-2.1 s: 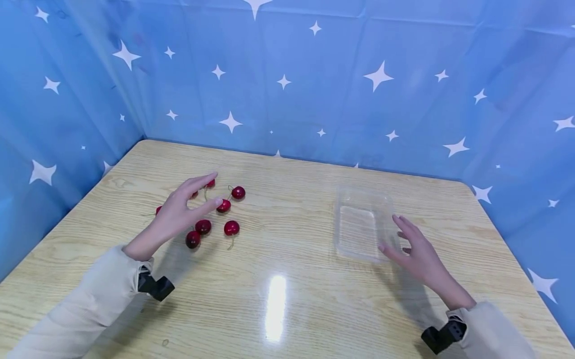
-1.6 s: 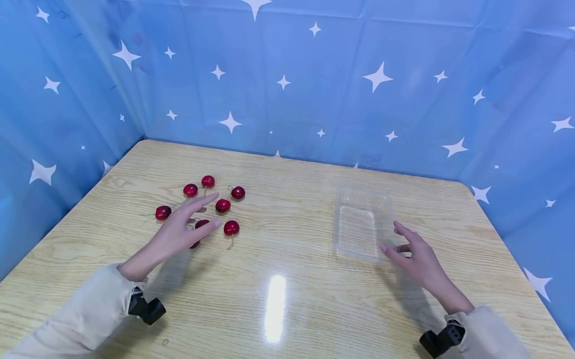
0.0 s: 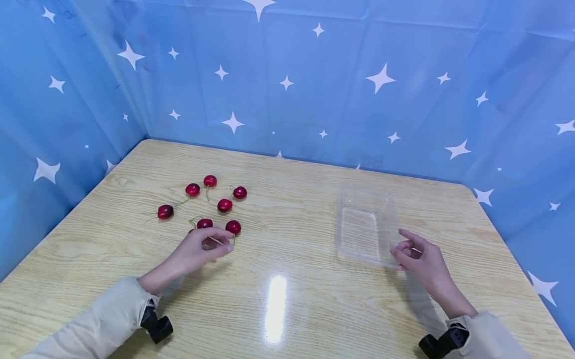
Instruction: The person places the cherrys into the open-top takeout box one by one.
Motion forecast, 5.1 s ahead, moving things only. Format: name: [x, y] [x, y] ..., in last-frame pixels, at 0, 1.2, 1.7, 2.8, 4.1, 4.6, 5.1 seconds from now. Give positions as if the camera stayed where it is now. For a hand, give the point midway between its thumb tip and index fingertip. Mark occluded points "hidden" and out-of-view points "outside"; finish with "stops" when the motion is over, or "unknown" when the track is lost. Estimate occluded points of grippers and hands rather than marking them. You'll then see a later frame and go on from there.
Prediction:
red cherry with stem: [234, 227] [234, 226] [233, 226] [237, 228] [240, 231] [250, 205] [256, 193]
left hand: [239, 244] [240, 245] [240, 245] [238, 247] [243, 224] [252, 195] [264, 182]

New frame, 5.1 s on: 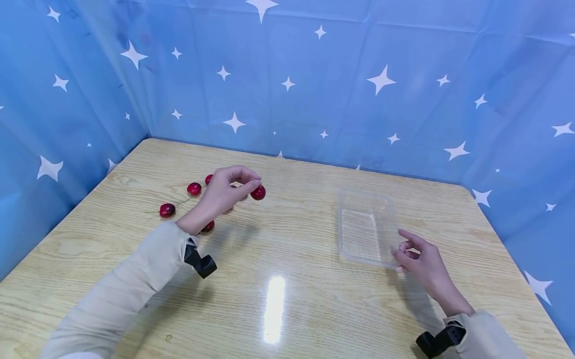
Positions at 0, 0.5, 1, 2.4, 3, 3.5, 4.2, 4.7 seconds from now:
red cherry with stem: [258, 192] [275, 208] [289, 225] [328, 206] [339, 197] [350, 199] [366, 213] [368, 222]
left hand: [266, 182] [284, 197] [298, 217] [340, 197] [355, 188] [365, 189] [383, 204] [384, 214]

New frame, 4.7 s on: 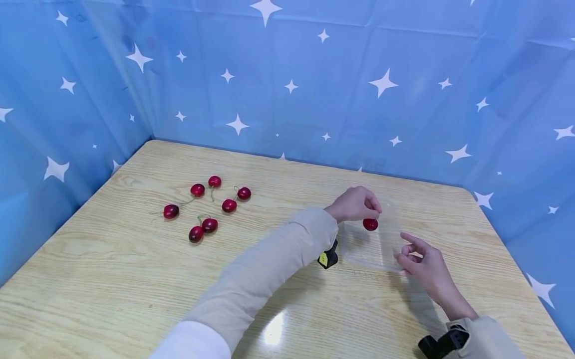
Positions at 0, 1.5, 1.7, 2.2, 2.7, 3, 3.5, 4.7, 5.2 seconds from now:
red cherry with stem: [370, 223] [369, 239] [371, 239] [377, 234] stops
left hand: [387, 216] [387, 231] [387, 230] [388, 224] [374, 215] [358, 211] [338, 220] [263, 211] [233, 196]

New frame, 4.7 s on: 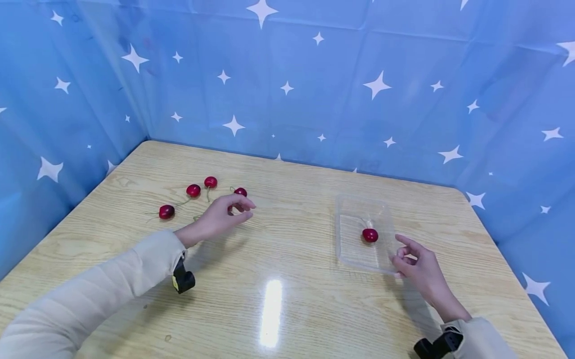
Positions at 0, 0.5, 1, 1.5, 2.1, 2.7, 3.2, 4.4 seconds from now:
left hand: [259, 211] [229, 196] [215, 202] [210, 210] [211, 212] [210, 214] [211, 216] [215, 213]

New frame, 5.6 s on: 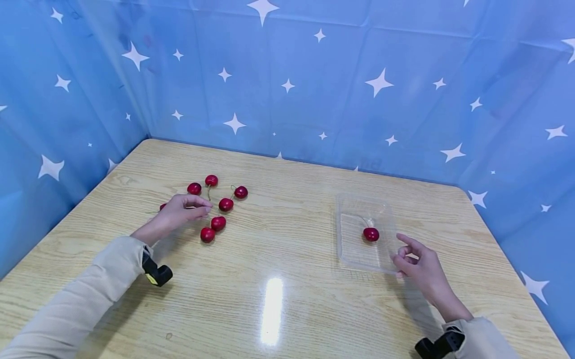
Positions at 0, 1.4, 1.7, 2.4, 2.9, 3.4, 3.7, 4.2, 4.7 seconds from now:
pair of red cherries with stems: [213, 229] [244, 227] [253, 226] [270, 207] [287, 202] [308, 199] [310, 198] [308, 189] [333, 196]
left hand: [217, 208] [244, 209] [256, 208] [275, 191] [296, 188] [319, 183] [320, 181] [318, 173] [341, 178]

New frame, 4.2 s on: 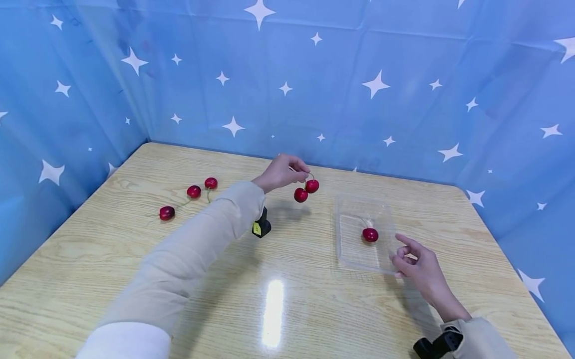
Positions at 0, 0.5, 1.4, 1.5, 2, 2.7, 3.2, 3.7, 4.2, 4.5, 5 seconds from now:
pair of red cherries with stems: [306, 190] [331, 197] [354, 217] [356, 220] [359, 227] [360, 221] [359, 223] [364, 223] [362, 225] [360, 226] [356, 226]
left hand: [316, 174] [339, 179] [362, 199] [364, 202] [371, 211] [377, 207] [374, 209] [379, 207] [376, 210] stops

